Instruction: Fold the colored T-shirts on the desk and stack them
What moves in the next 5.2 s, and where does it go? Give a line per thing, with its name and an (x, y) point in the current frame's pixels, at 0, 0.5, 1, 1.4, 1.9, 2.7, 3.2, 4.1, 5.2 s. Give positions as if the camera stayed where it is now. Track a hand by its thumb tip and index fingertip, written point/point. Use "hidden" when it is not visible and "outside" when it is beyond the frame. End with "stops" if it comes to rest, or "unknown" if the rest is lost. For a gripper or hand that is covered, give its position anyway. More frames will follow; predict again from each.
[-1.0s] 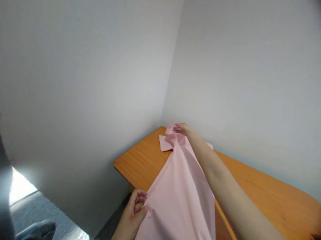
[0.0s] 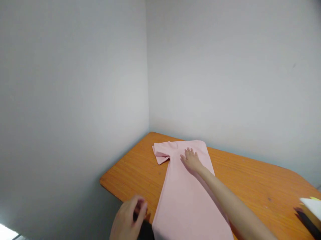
pink T-shirt: (187, 190) (185, 180) (186, 181) (192, 176) (196, 188) (201, 230) (209, 193) (291, 192) hidden
right hand: (182, 157)/(186, 151) (172, 158)/(180, 151) (174, 160)/(178, 152) (173, 186)/(176, 170) outside outside (252, 173)/(231, 169) outside unknown

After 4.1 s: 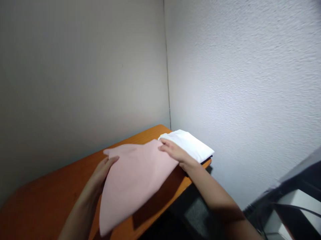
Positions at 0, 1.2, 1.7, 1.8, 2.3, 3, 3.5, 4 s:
pink T-shirt: (135, 177) hidden hidden hidden (17, 158) (19, 198) stops
black T-shirt with white logo: (207, 160) (207, 160) (124, 144) (109, 142) (39, 128) outside (79, 171) (96, 168)
yellow T-shirt: hidden hidden hidden hidden (39, 103) (2, 183) stops
stack of folded white and black T-shirts: (190, 145) hidden hidden hidden outside outside outside outside

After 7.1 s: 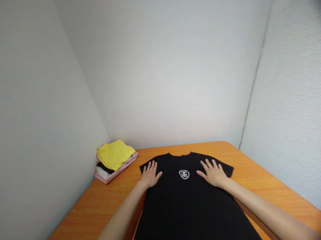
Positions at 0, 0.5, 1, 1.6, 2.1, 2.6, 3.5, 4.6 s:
black T-shirt with white logo: (188, 199) (192, 196) (192, 196) (192, 196) (204, 205) (188, 205) (182, 201) (185, 192)
left hand: (161, 172)/(157, 164) (161, 163)/(157, 157) (174, 192)/(167, 177) outside outside (184, 230)/(181, 227) (157, 198)/(155, 202) (175, 155)/(173, 154)
right hand: (198, 172)/(202, 163) (198, 162)/(200, 154) (207, 198)/(204, 177) (227, 150)/(230, 152) (234, 147)/(233, 150) (178, 137)/(179, 135) (168, 169)/(170, 160) (158, 194)/(168, 176)

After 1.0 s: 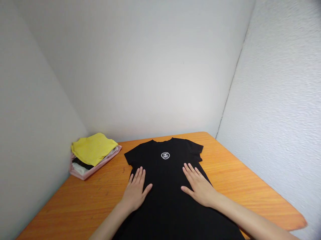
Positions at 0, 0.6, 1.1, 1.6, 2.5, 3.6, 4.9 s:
black T-shirt with white logo: (168, 189) (168, 189) (178, 193) (162, 197) (158, 193) (163, 183) (161, 205)
left hand: (151, 184)/(146, 170) (247, 238)/(238, 223) (250, 239)/(241, 217) (155, 222)/(152, 220) (133, 193)/(132, 196) (156, 148)/(154, 148) outside
right hand: (182, 187)/(181, 168) (202, 143)/(205, 144) (208, 140)/(208, 142) (159, 130)/(160, 129) (148, 163)/(151, 154) (136, 188)/(147, 170) outside/(180, 235)

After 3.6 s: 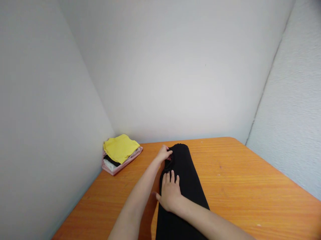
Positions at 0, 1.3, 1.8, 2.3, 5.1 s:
black T-shirt with white logo: (182, 190) (183, 212) (186, 215) (182, 193) (316, 225)
yellow T-shirt: (121, 147) (121, 147) (121, 147) (121, 147) (164, 210)
left hand: (173, 152)/(171, 152) outside (154, 205)/(158, 203) (178, 185)/(176, 173) outside
right hand: (154, 191)/(165, 173) outside (220, 220)/(212, 218) (185, 186)/(186, 173) (226, 225)/(220, 204)

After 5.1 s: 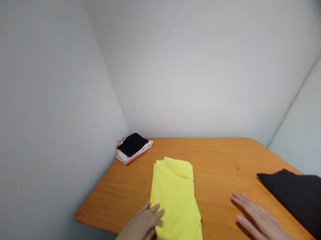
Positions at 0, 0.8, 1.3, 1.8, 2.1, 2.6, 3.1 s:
yellow T-shirt: (176, 199) (166, 229) (205, 213) (195, 202) (201, 192) (204, 203) (204, 203)
left hand: (152, 234)/(163, 231) outside (101, 192)/(108, 182) (121, 130)/(119, 123) (165, 137)/(165, 130) (173, 174)/(173, 164) outside/(187, 215)
right hand: (239, 223)/(233, 202) (201, 235)/(199, 227) unknown

